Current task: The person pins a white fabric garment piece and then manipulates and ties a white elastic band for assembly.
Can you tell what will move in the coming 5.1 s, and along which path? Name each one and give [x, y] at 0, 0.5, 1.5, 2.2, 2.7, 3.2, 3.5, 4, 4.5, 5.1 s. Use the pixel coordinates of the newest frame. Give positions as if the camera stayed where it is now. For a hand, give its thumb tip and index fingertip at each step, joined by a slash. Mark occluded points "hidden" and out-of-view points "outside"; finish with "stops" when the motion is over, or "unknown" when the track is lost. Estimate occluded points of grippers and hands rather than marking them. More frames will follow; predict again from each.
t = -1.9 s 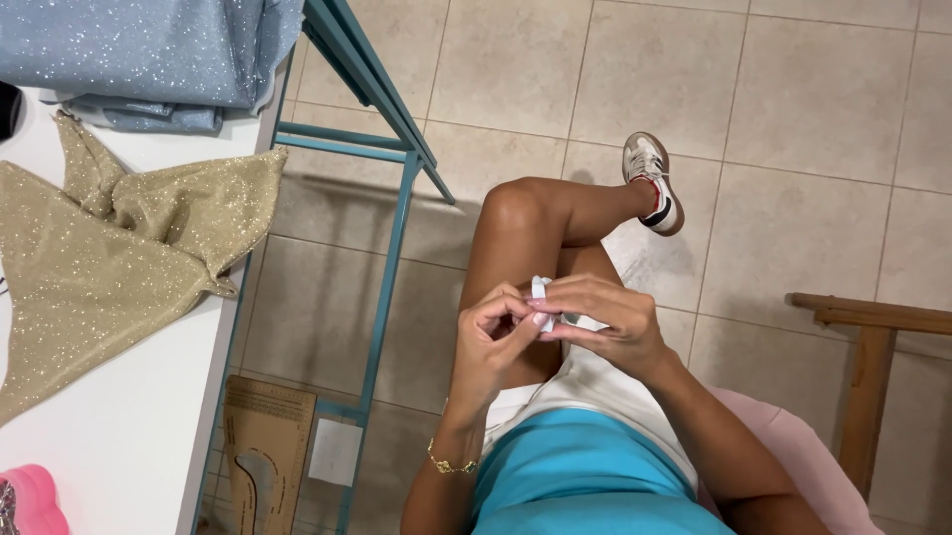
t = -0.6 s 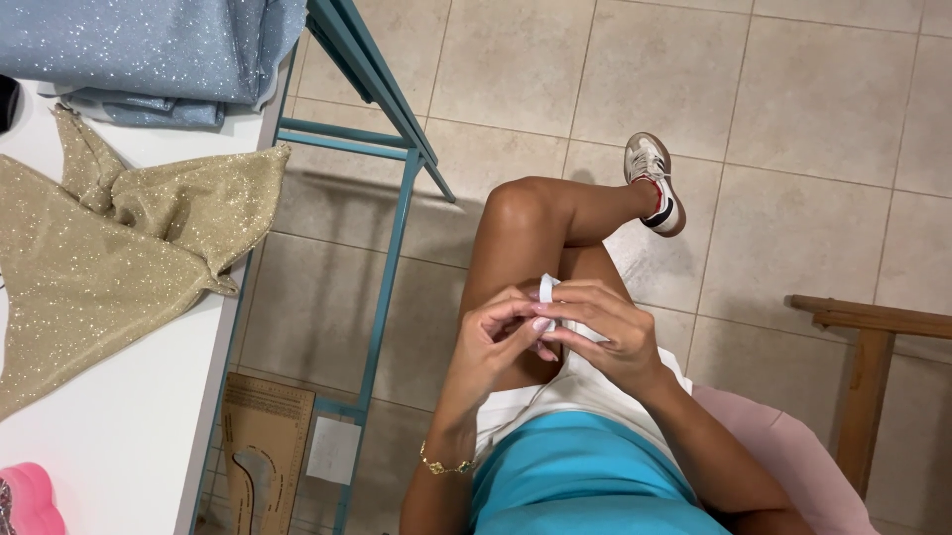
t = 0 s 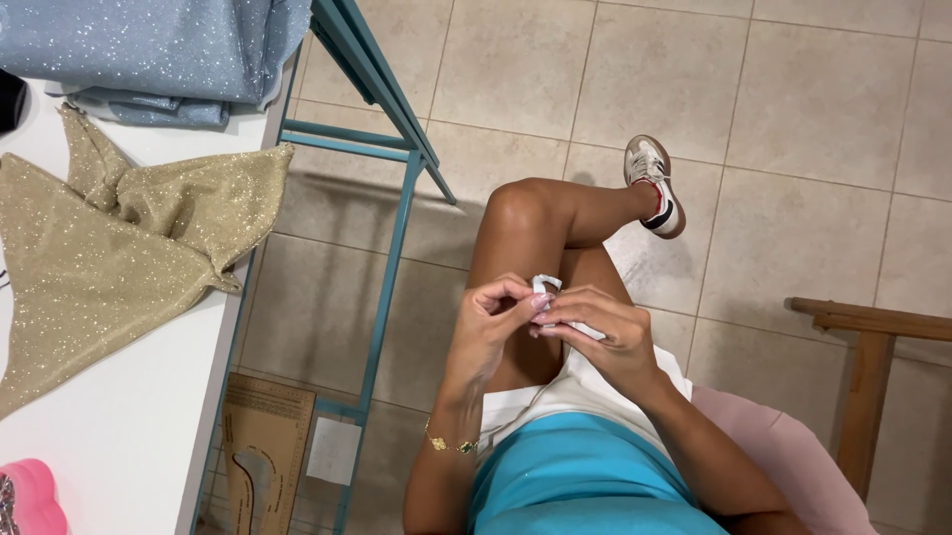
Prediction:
white elastic strap: [543, 297] [533, 297] [525, 292] [531, 285] [527, 299] [521, 294] [527, 300] [531, 300] [550, 311] [507, 313]
left hand: [545, 299]/[541, 304] [530, 285]/[527, 292] [525, 280]/[524, 279] [540, 286]/[535, 256] [530, 280]/[533, 281] [525, 295]/[521, 258] [547, 292]/[547, 278] [518, 281]/[524, 266] [574, 368]/[571, 372] [512, 314]/[514, 299]
right hand: [539, 326]/[539, 319] [540, 315]/[545, 307] [541, 315]/[542, 303] [538, 308]/[539, 297] [540, 322]/[545, 315] [548, 320]/[554, 311] [545, 315]/[553, 301] [560, 325]/[569, 317] [547, 256]/[510, 230] [524, 342]/[528, 306]

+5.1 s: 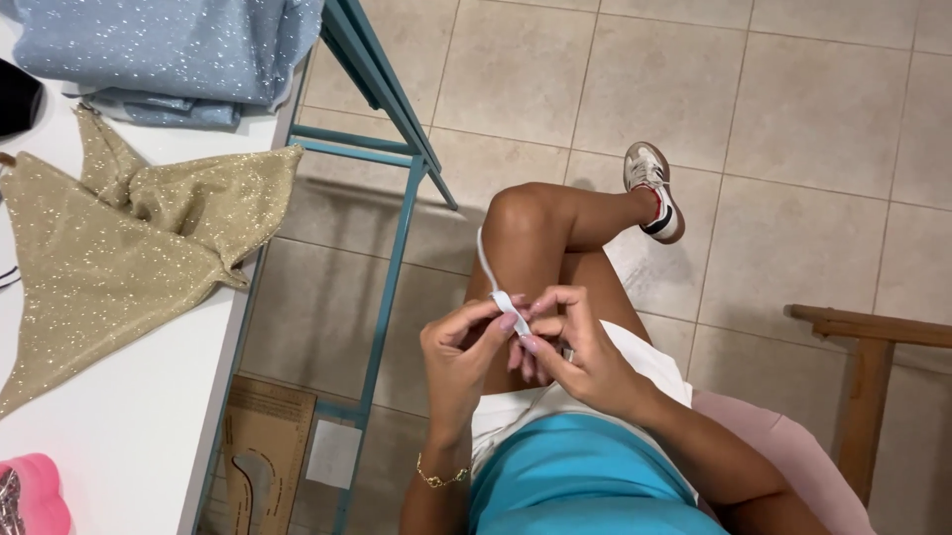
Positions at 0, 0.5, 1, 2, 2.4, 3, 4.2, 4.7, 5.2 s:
white elastic strap: [512, 314] [520, 313] [550, 309] [544, 306] [540, 307] [534, 301] [508, 298] [525, 297] [529, 301]
left hand: [517, 314]/[519, 299] [526, 323]/[520, 337] [521, 312]/[536, 305] [536, 321]/[552, 319] [533, 304]/[541, 304] [527, 291]/[526, 292] [474, 272]/[480, 262] [544, 291]/[548, 276] [540, 288]/[548, 275]
right hand: [528, 342]/[532, 307] [523, 340]/[523, 329] [535, 339]/[537, 318] [539, 334]/[537, 314] [535, 338]/[531, 332] [540, 325]/[546, 322] [553, 337]/[556, 330] [554, 313]/[544, 303] [555, 318]/[535, 342]

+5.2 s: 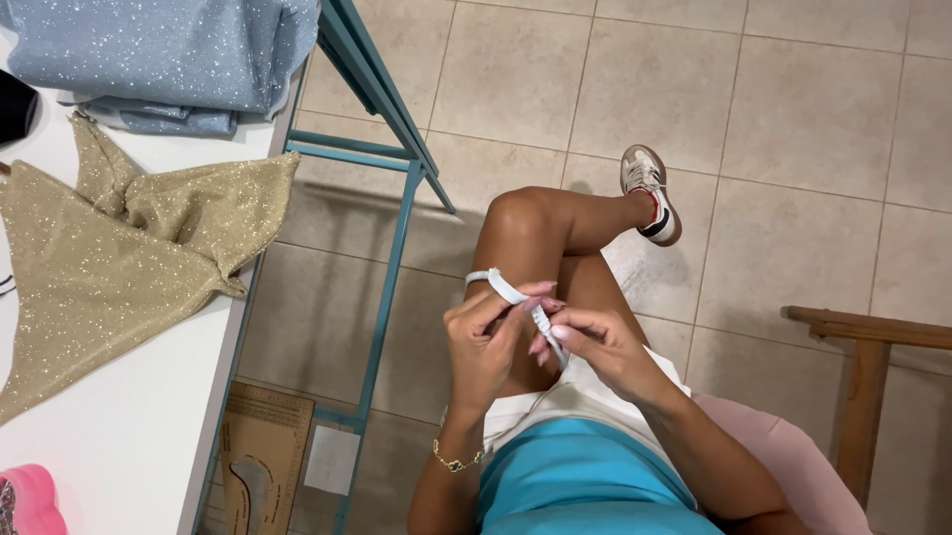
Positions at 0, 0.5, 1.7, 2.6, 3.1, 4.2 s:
white elastic strap: [531, 308] [510, 307] [518, 305] [513, 291] [529, 297] [531, 310]
left hand: [541, 295]/[550, 282] [488, 282]/[502, 267] [501, 281]/[502, 261] [513, 292]/[518, 287] [538, 310]/[539, 315] [537, 308]/[536, 311]
right hand: [557, 325]/[537, 348] [551, 342]/[546, 353] [560, 349]/[561, 351] [534, 329]/[543, 287] [530, 327]/[526, 304] [538, 343]/[533, 334]

